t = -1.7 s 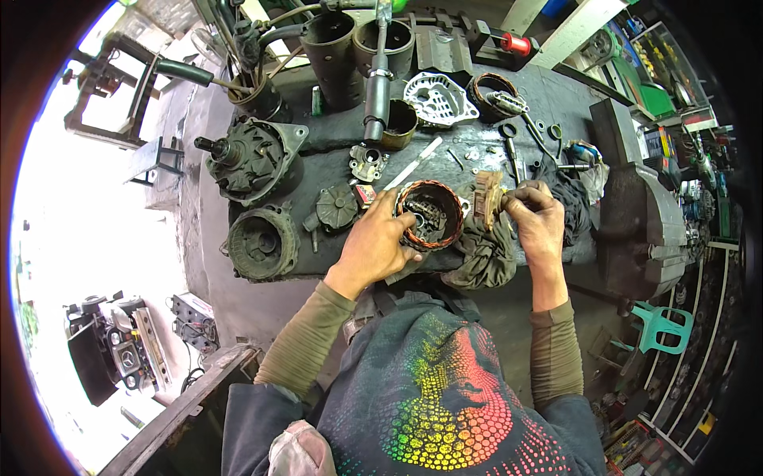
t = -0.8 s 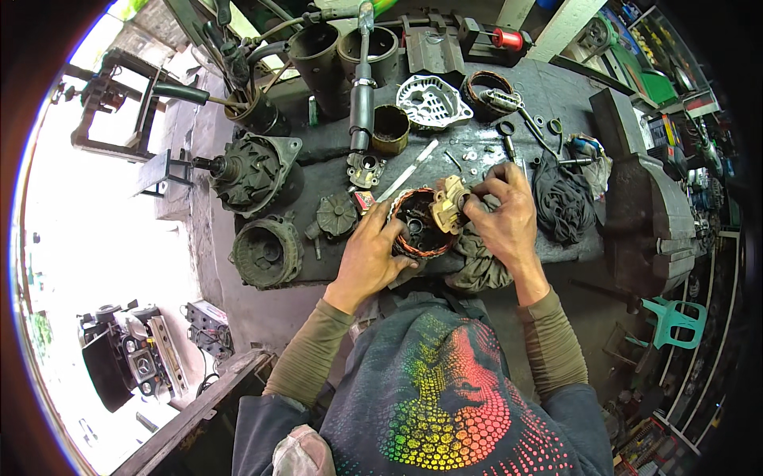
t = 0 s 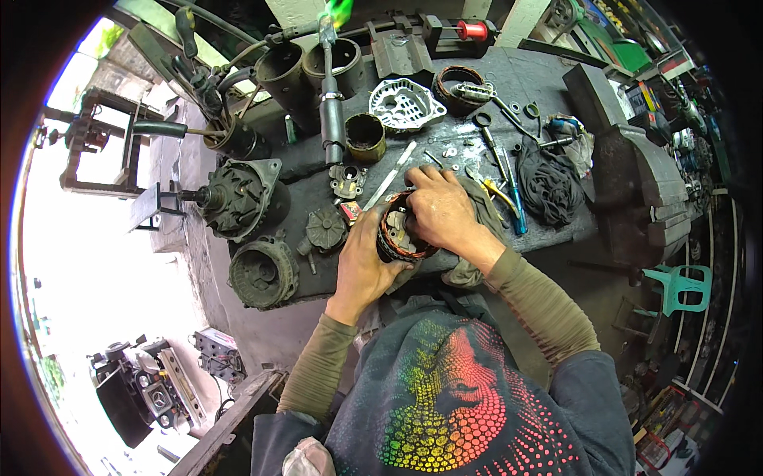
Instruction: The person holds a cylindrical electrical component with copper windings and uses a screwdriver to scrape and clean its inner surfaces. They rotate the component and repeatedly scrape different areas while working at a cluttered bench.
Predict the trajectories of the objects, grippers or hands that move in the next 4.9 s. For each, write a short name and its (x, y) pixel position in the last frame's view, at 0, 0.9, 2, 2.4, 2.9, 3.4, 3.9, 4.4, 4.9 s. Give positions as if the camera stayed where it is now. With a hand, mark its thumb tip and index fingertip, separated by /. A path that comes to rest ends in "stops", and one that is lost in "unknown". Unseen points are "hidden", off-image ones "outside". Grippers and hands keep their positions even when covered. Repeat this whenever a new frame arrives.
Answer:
alternator housing with copper stator windings: (407, 227) (404, 231) (399, 241) (399, 240) (398, 238) (407, 229) (410, 234) (415, 233) (416, 233)
tan brush holder and regulator: (399, 230) (396, 237) (397, 243) (398, 246) (397, 245) (403, 239) (404, 245) hidden hidden
left hand: (409, 263)/(380, 206) (405, 272)/(392, 244) (390, 274)/(378, 256) (383, 275)/(375, 242) (392, 284)/(347, 226) (417, 269)/(380, 206) (418, 267)/(381, 213) stops
right hand: (415, 214)/(417, 207) (412, 230)/(415, 220) (453, 228)/(449, 208) (470, 246)/(468, 242) (495, 221)/(493, 217) (443, 159)/(445, 150) (422, 234)/(413, 225) (406, 247)/(407, 244) (404, 252)/(405, 246)

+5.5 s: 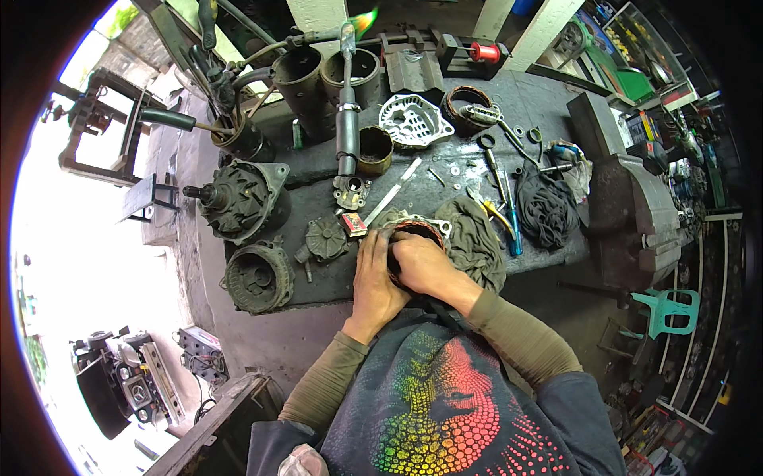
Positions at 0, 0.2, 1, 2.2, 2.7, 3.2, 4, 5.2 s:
alternator housing with copper stator windings: (414, 249) (410, 252) (418, 253) (428, 253) (421, 253) (418, 257) (437, 263) (440, 266)
tan brush holder and regulator: hidden (404, 260) (410, 259) hidden hidden (409, 264) (427, 271) (435, 272)
blue-handled screwdriver: (513, 220) (513, 220) (513, 220) (513, 220) (513, 220) (513, 220) (569, 276) (491, 290)
left hand: (408, 278)/(385, 229) (418, 283)/(383, 230) (426, 285)/(391, 232) (439, 284)/(414, 230) (429, 286)/(396, 235) (423, 290)/(391, 235) (446, 294)/(420, 239) (448, 293)/(435, 243)
right hand: (397, 263)/(393, 255) (443, 223)/(438, 214) (475, 174)/(479, 172) (431, 263)/(429, 256) (411, 268)/(410, 262) (456, 255)/(456, 249) (573, 283)/(578, 271) (503, 302)/(503, 286)

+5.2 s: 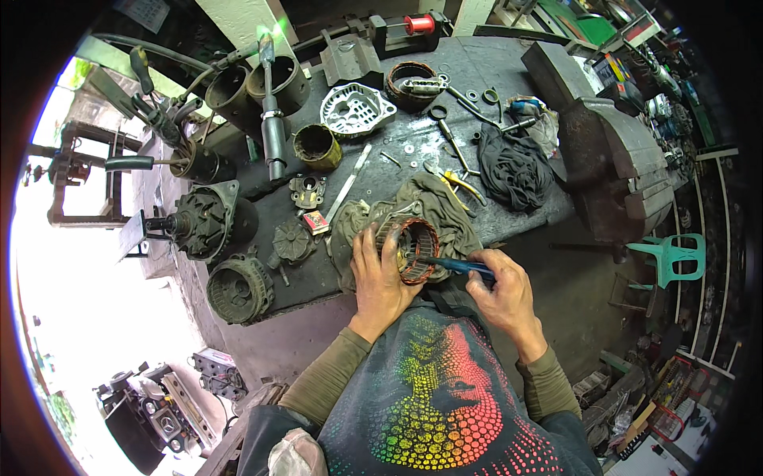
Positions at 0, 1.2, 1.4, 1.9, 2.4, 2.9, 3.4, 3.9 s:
blue-handled screwdriver: (455, 265) (453, 263) (454, 265) (451, 262) (437, 249) (447, 258) (440, 268) (445, 262)
left hand: (423, 274)/(394, 226) (423, 275)/(392, 227) (424, 278)/(395, 224) (416, 284)/(389, 215) (410, 279)/(369, 221) (419, 286)/(384, 218) (408, 291)/(388, 214) (412, 287)/(391, 217)
right hand: (477, 276)/(474, 258) (481, 258)/(481, 241) (480, 259)/(481, 241) (470, 258)/(472, 242) (446, 245)/(446, 221) (465, 257)/(468, 237) (453, 268)/(454, 248) (460, 260)/(463, 248)

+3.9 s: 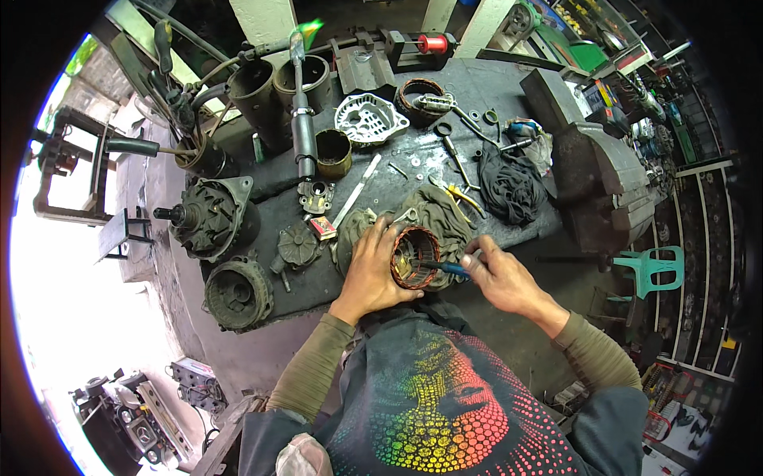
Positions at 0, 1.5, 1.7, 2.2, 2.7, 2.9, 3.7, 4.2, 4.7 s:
alternator housing with copper stator windings: (412, 256) (409, 262) (410, 261) (411, 261) (395, 240) (400, 244) (402, 244) (403, 247) (397, 242)
tan brush holder and regulator: (404, 264) (399, 268) (401, 267) (402, 265) (393, 252) stops
blue-handled screwdriver: (453, 269) (445, 271) (444, 268) (447, 266) (454, 237) (450, 223) (445, 222) (439, 214) (473, 213)
left hand: (416, 294)/(399, 225) (416, 297)/(393, 232) (416, 295)/(393, 232) (419, 295)/(394, 233) (416, 279)/(382, 217) (417, 280)/(384, 216) (422, 280)/(384, 218) (422, 283)/(385, 221) (419, 277)/(374, 215)
right hand: (467, 267)/(468, 256) (455, 282)/(472, 282) (459, 282)/(468, 272) (453, 270)/(475, 274) (461, 251)/(463, 234) (457, 234)/(459, 219) (453, 231)/(457, 217) (443, 221)/(444, 208) (490, 222)/(491, 211)

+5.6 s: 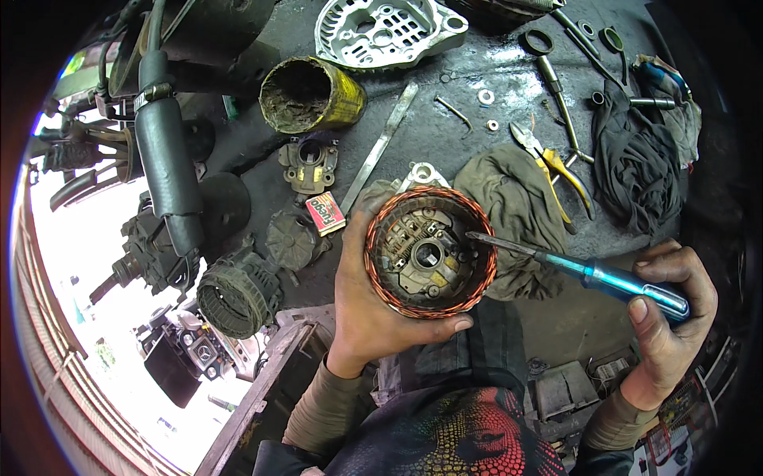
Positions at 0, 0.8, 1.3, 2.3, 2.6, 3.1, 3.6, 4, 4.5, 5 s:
alternator housing with copper stator windings: (429, 251) (466, 275) (464, 274) (459, 267) (463, 266) (466, 257) (467, 252) (463, 258) stops
tan brush holder and regulator: (427, 265) (453, 278) (450, 276) (450, 276) (451, 276) (452, 269) stops
blue-handled screwdriver: (594, 275) (511, 357) (516, 354) (510, 353) (512, 349) (510, 354) (505, 354) (500, 342) (490, 358) (493, 364)
left hand: (465, 323)/(384, 192) (477, 311)/(434, 242) (476, 312)/(430, 240) (477, 309)/(428, 231) (482, 308)/(439, 230) (482, 303)/(432, 215) (479, 298)/(431, 213) (477, 302)/(437, 217) (475, 306)/(432, 221) (474, 303)/(432, 220)
right hand: (625, 307)/(645, 271) (521, 369)/(529, 355) (523, 368)/(532, 354) (520, 375)/(531, 333) (531, 364)/(539, 329) (524, 366)/(543, 318) (517, 356)/(532, 317) (523, 351)/(539, 306) (502, 365)/(517, 328) (504, 373)/(517, 340)

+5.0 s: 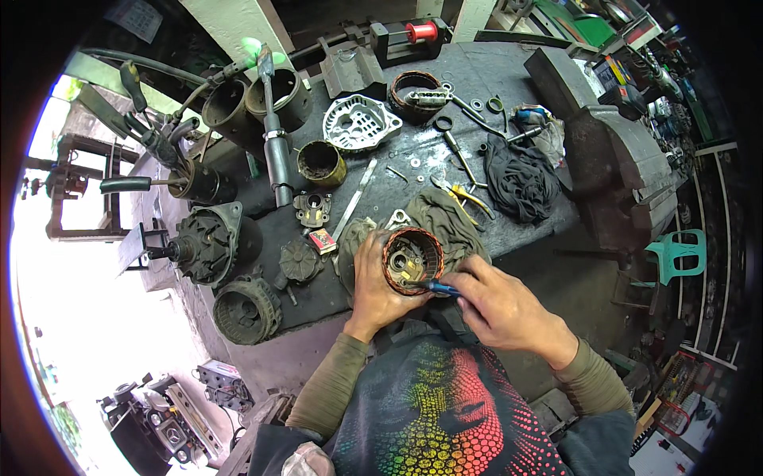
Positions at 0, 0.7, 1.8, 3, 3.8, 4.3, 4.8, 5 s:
alternator housing with copper stator windings: (412, 259) (420, 264) (421, 267) (388, 232) (392, 266) (386, 263) (388, 242) (399, 245)
tan brush holder and regulator: (405, 268) (410, 270) (411, 273) (389, 245) (387, 269) (382, 274) (382, 258) (390, 258)
blue-handled screwdriver: (441, 288) (430, 291) (435, 292) (480, 175) stops
large soldering iron with black handle: (274, 136) (274, 136) (274, 136) (274, 136) (274, 136) (274, 136) (357, 96) (504, 215)
left hand: (428, 295)/(391, 234) (430, 295)/(398, 237) (434, 297)/(402, 238) (413, 268)/(363, 208) (402, 308)/(376, 230) (405, 294)/(354, 236) (413, 276)/(352, 222) (423, 279)/(366, 221)
right hand: (451, 296)/(450, 270) (466, 310)/(456, 293) (451, 293)/(469, 307) (458, 249)/(452, 242) (500, 237)/(496, 236) (335, 174)/(338, 170) (411, 160)/(418, 157) (547, 250)/(550, 208)

